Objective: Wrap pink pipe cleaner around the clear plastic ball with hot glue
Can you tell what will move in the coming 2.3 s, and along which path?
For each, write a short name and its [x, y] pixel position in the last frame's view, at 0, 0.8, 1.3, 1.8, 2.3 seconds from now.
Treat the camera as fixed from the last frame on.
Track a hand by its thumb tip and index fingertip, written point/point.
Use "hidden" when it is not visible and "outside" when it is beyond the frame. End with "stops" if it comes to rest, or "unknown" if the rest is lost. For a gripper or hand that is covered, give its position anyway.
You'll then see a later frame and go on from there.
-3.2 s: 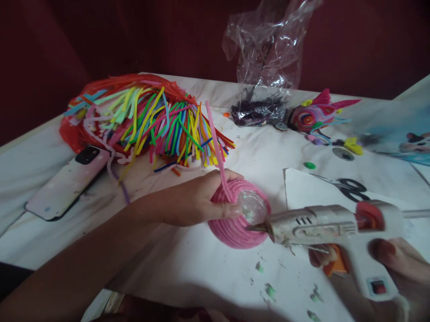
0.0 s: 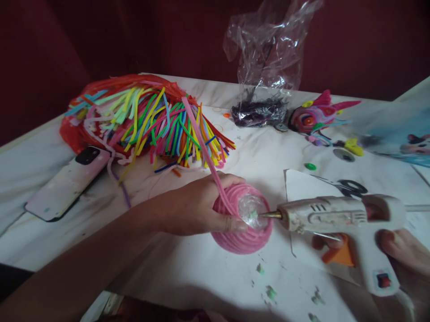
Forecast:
white hot glue gun: hidden [348, 225] [356, 227] [355, 229] [355, 232]
left hand: [252, 230]/[256, 198] [250, 226]/[248, 192] [259, 228]/[243, 190] [257, 226]/[248, 192] [255, 230]/[250, 194]

